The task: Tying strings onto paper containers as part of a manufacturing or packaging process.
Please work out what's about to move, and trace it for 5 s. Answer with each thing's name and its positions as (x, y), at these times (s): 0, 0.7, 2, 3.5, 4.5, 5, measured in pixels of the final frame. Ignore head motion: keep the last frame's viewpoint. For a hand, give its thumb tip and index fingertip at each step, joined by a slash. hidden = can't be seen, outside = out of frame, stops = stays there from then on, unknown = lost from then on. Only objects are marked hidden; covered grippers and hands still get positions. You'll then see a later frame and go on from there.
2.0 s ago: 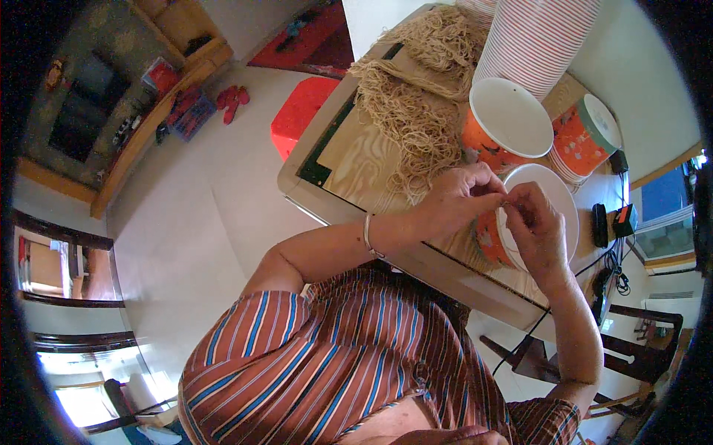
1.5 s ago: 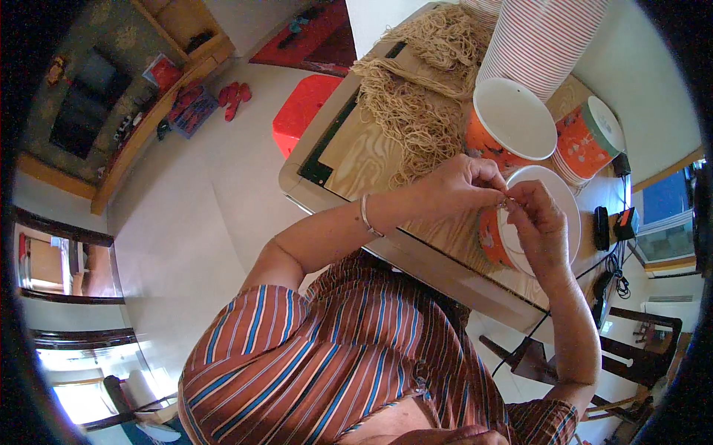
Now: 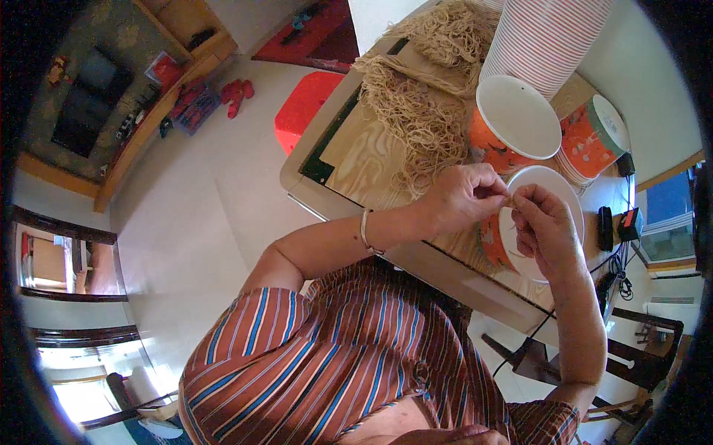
left hand: (502, 206)/(502, 200) (501, 205)/(500, 200) (500, 207)/(499, 198) (501, 202)/(505, 201) (485, 214)/(483, 210) (485, 215)/(487, 206)

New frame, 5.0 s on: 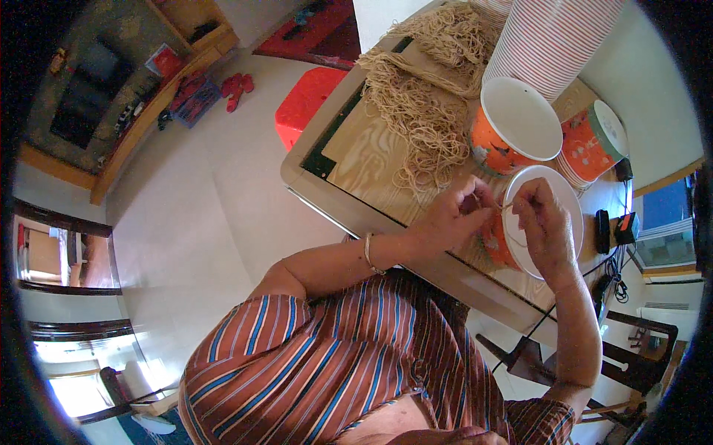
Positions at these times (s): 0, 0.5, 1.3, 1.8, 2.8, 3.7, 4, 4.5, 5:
orange paper bucket with white interior: (535, 222) (534, 221) (536, 222) (536, 223) (542, 226) (559, 205) (541, 207) (540, 215) (534, 220)
piece of beige twine: (505, 207) (505, 206) (510, 208) (515, 204) (524, 201) (543, 233) (549, 226) (538, 252) (548, 248)
left hand: (488, 213)/(489, 205) (500, 213)/(499, 204) (500, 213)/(502, 202) (499, 213)/(499, 208) (507, 221)/(512, 209) (529, 240)/(542, 228) (523, 234)/(544, 219) (518, 257)/(523, 246) (535, 241)/(533, 245)
right hand: (518, 203)/(520, 202) (513, 199)/(514, 197) (515, 198)/(517, 195) (527, 190)/(527, 183) (542, 175)/(544, 168) (537, 230)/(546, 224) (539, 265)/(540, 257) (534, 284)/(534, 272) (533, 292)/(535, 279)

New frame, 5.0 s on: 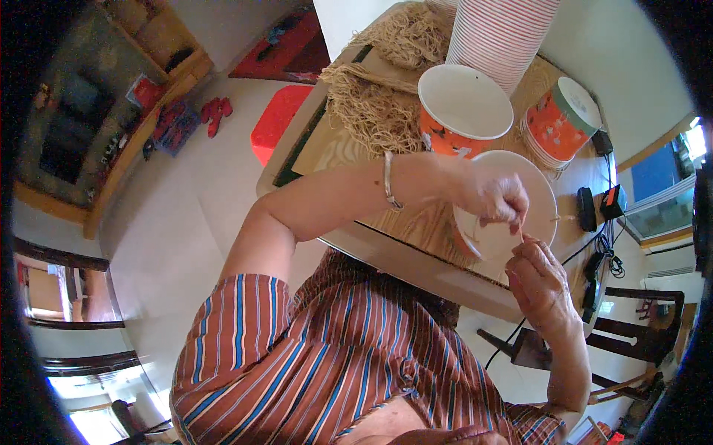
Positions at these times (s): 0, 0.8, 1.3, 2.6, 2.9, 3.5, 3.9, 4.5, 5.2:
orange paper bucket with white interior: (505, 208) (512, 207) (519, 203) (528, 206) stops
piece of beige twine: (524, 235) (516, 217) (486, 195) (505, 187) (513, 185) (509, 185) (511, 184) (511, 190) (508, 192)
left hand: (509, 230)/(509, 234) (504, 206)/(490, 208) (438, 184)/(426, 177) (496, 183)/(496, 178) (505, 184)/(505, 177) (502, 180)/(499, 182) (516, 167)/(495, 184) (515, 178)/(498, 187) (504, 187)/(497, 188)
right hand: (514, 282)/(513, 268) (519, 274)/(519, 262) (526, 265)/(527, 256) (530, 197)/(533, 173) (507, 190)/(514, 161) (512, 193)/(514, 195) stops

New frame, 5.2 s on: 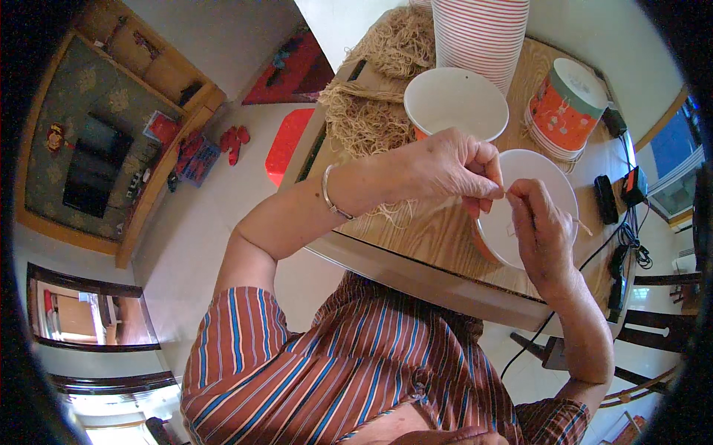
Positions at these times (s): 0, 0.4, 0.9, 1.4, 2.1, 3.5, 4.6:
orange paper bucket with white interior: (524, 210) (524, 210) (524, 210) (524, 210) (530, 225) stops
piece of beige twine: (506, 197) (507, 193) (508, 198) (504, 217) (488, 221) (483, 222) (482, 219)
left hand: (500, 193)/(495, 195) (494, 194)/(490, 187) (496, 200)/(491, 188) (474, 199)/(480, 194) (460, 222)/(466, 209) stops
right hand: (514, 199)/(516, 196) (514, 199)/(517, 193) (513, 200)/(516, 201) (511, 216)/(512, 221) (494, 224)/(495, 231) (486, 223)/(484, 226) (485, 221)/(483, 223)

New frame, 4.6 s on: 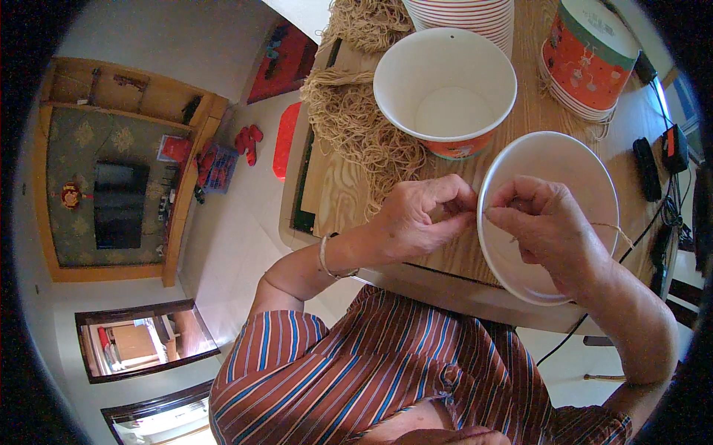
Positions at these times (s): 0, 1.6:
left hand: (469, 219)/(471, 206) (477, 198)/(483, 188)
right hand: (492, 216)/(491, 217) (506, 212)/(507, 215)

